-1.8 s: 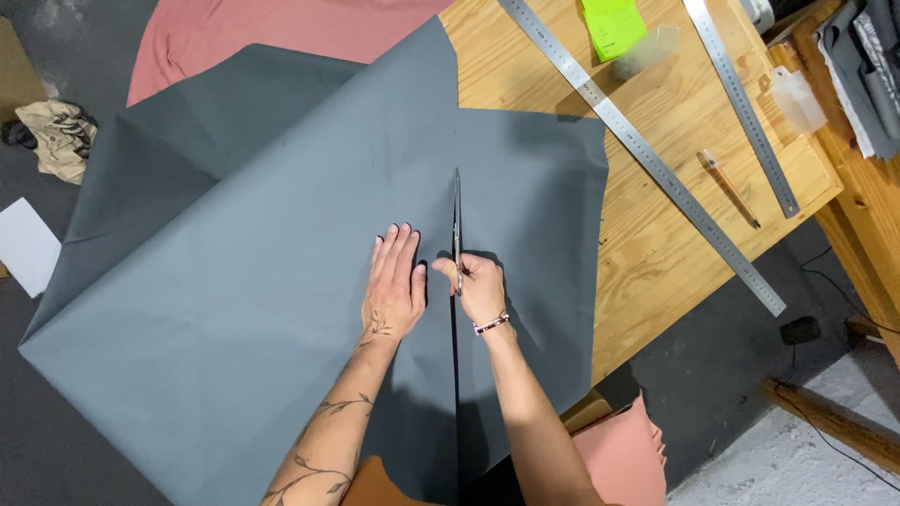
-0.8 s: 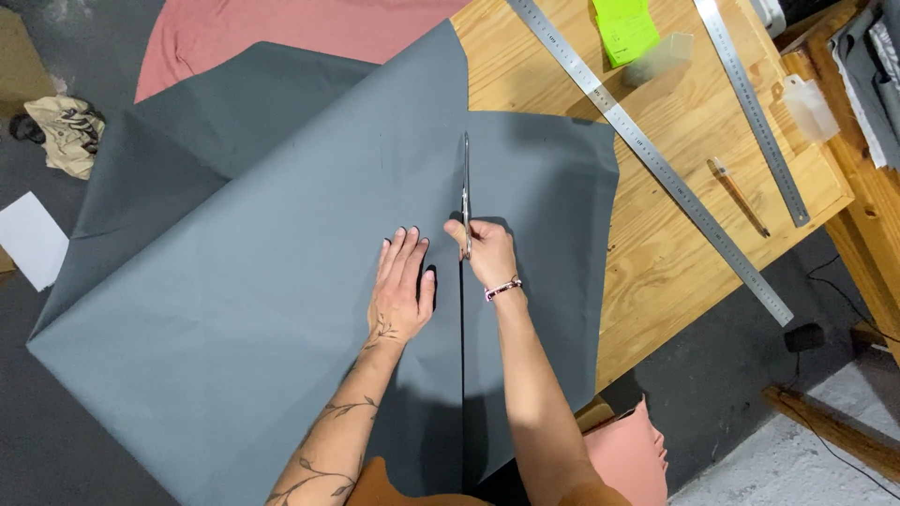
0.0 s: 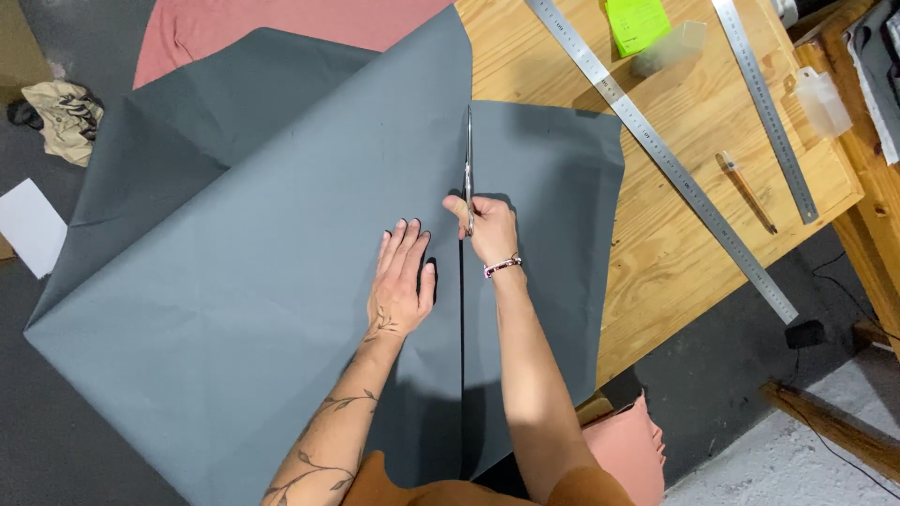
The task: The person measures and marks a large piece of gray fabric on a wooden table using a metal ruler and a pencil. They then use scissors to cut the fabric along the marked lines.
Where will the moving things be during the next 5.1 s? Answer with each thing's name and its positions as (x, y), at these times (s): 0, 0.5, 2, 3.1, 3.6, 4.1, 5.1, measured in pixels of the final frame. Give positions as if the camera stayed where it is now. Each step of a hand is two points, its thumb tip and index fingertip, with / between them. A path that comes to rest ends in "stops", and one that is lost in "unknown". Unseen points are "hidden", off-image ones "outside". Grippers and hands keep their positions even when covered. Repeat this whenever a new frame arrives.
metal scissors: (468, 176) (467, 170) (469, 166) (461, 157) (457, 163) (458, 166) (458, 152)
right hand: (441, 196)/(462, 233) (440, 193)/(461, 229) (475, 171)/(461, 220) (427, 179)/(456, 214) (418, 185)/(444, 220) (420, 188)/(443, 225) (429, 179)/(446, 202)

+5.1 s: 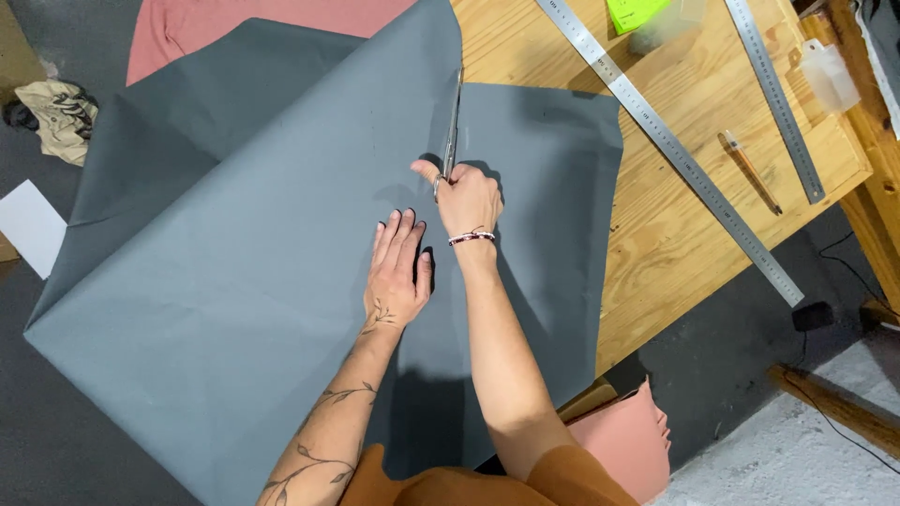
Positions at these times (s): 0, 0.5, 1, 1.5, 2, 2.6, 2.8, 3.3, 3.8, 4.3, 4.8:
metal scissors: (451, 141) (490, 152) (609, 287) (581, 335) (607, 309) (670, 156) (671, 126) (559, 223) (430, 373) (429, 416) (448, 407)
gray fabric strip: (541, 247) (541, 247) (541, 247) (517, 280) (537, 313) (596, 191) (605, 173) stops
left hand: (425, 251)/(424, 225) (425, 250)/(423, 224) (436, 266)/(425, 237) (468, 448)/(465, 410) (468, 451)/(460, 411) (483, 417)/(461, 389) (482, 414)/(461, 388) (450, 448)/(426, 431) (429, 470)/(382, 447) (399, 494)/(383, 465) outside/(299, 505)
right hand: (423, 169)/(441, 192) (449, 175)/(460, 205) (577, 302)/(605, 317) (554, 360)/(586, 354) (618, 331)/(626, 332) (672, 175)/(690, 176) (676, 153)/(691, 154) (560, 253)/(583, 248) (428, 408)/(455, 393) (428, 449)/(449, 439) (448, 439)/(465, 434)

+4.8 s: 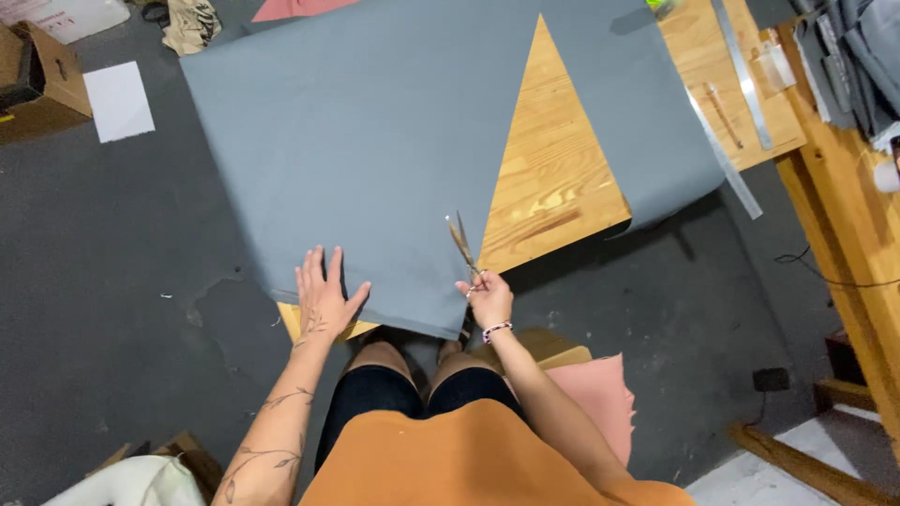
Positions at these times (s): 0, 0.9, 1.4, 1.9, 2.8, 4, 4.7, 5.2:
metal scissors: (465, 253) (341, 357) (321, 344) (318, 336) (317, 336) (318, 324) (322, 313) (329, 303)
left hand: (367, 286)/(339, 250) (316, 307)/(314, 306) (313, 311)/(311, 299) (316, 306)/(315, 306) (314, 307)/(314, 306) (312, 307)/(310, 305) (307, 239)/(317, 223) (306, 242)/(316, 225)
right hand: (457, 283)/(472, 284) (318, 385)/(329, 394) (294, 361)/(301, 388) (287, 351)/(297, 376) (284, 351)/(298, 379) (288, 333)/(295, 363) (291, 323)/(302, 355) (297, 315)/(310, 345)

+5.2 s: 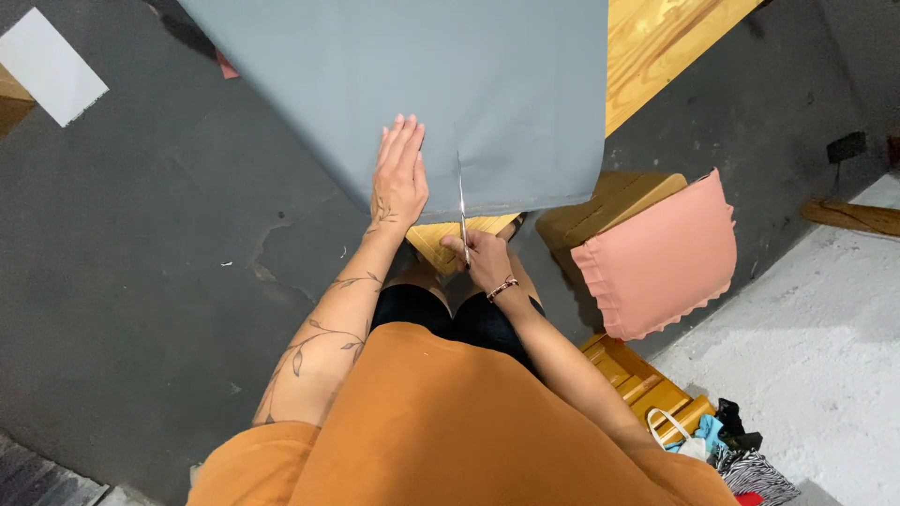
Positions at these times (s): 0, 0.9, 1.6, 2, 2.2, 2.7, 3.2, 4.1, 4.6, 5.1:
metal scissors: (463, 212) (461, 189) (460, 170) (459, 170) (458, 160) (460, 159) (458, 147) (455, 121) (456, 101) (454, 86)
left hand: (418, 151)/(423, 126) (418, 151)/(422, 125) (418, 151)/(422, 123) (421, 152)/(422, 124) (421, 153)/(423, 125) (420, 151)/(420, 123) (445, 169)/(427, 134) (452, 179)/(434, 145) (462, 206)/(433, 192) (455, 192)/(439, 196)
right hand: (437, 236)/(459, 262) (437, 215)/(459, 242) (438, 195)/(457, 224) (436, 198)/(457, 224) (438, 187)/(459, 213) (439, 185)/(459, 211) (434, 173)/(451, 200) (435, 147)/(457, 175) (435, 126)/(456, 158) (431, 105)/(450, 143)

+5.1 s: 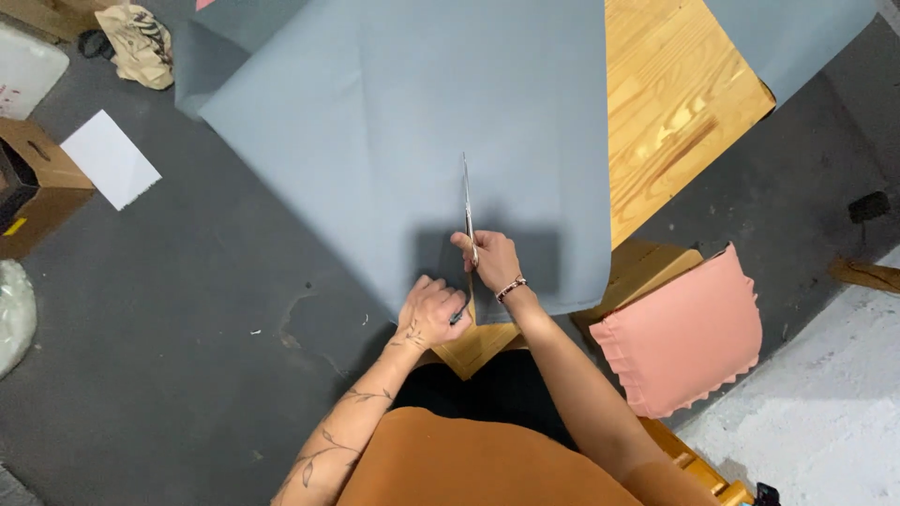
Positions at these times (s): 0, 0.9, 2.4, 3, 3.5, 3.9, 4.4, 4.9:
metal scissors: (468, 214) (468, 194) (463, 158) (462, 142) (458, 124) (458, 117) (456, 110) (455, 91)
left hand: (471, 306)/(455, 310) (465, 305)/(457, 307) (416, 123)/(411, 90) stops
right hand: (448, 232)/(466, 262) (449, 214)/(470, 245) (445, 177)/(462, 209) (441, 162)/(460, 195) (437, 149)/(459, 182) (437, 142)/(458, 174) (435, 135)/(456, 167) (431, 117)/(454, 152)

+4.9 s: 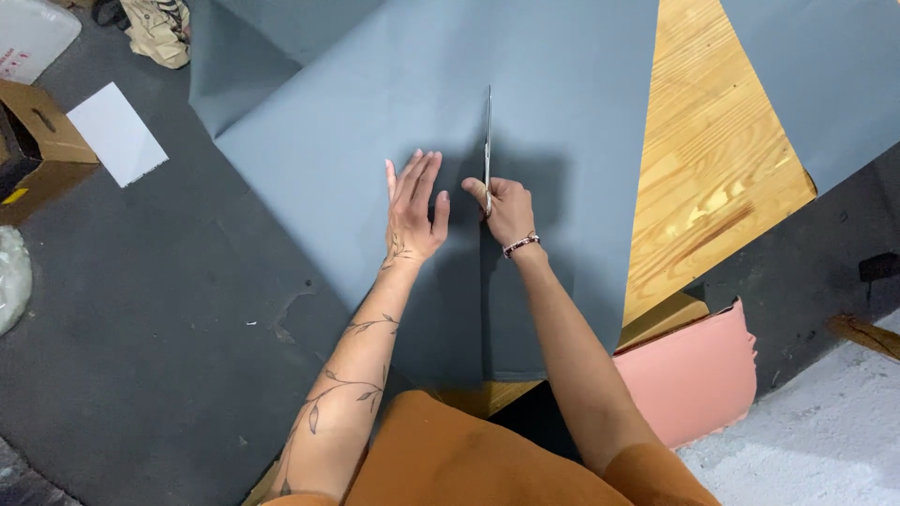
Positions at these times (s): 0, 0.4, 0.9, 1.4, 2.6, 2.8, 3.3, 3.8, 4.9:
metal scissors: (488, 153) (488, 136) (488, 118) (487, 102) (488, 70) (486, 70) (494, 97) (645, 165) (600, 241)
large gray fabric sheet: (436, 143) (436, 143) (436, 143) (436, 143) (436, 143) (436, 143) (436, 143) (436, 143) (418, 187)
left hand: (443, 190)/(439, 155) (443, 190)/(439, 154) (443, 189)/(440, 154) (442, 191)/(439, 155) (439, 190)/(438, 156) (440, 190)/(437, 155) (447, 190)/(433, 155) (428, 199)/(359, 165) (293, 280)/(273, 278)
right hand: (461, 178)/(479, 212) (464, 158)/(480, 196) (466, 137)/(481, 178) (465, 123)/(481, 166) (465, 90)/(482, 134) (461, 94)/(480, 133) (470, 118)/(488, 159) (613, 189)/(659, 198) (575, 270)/(596, 273)

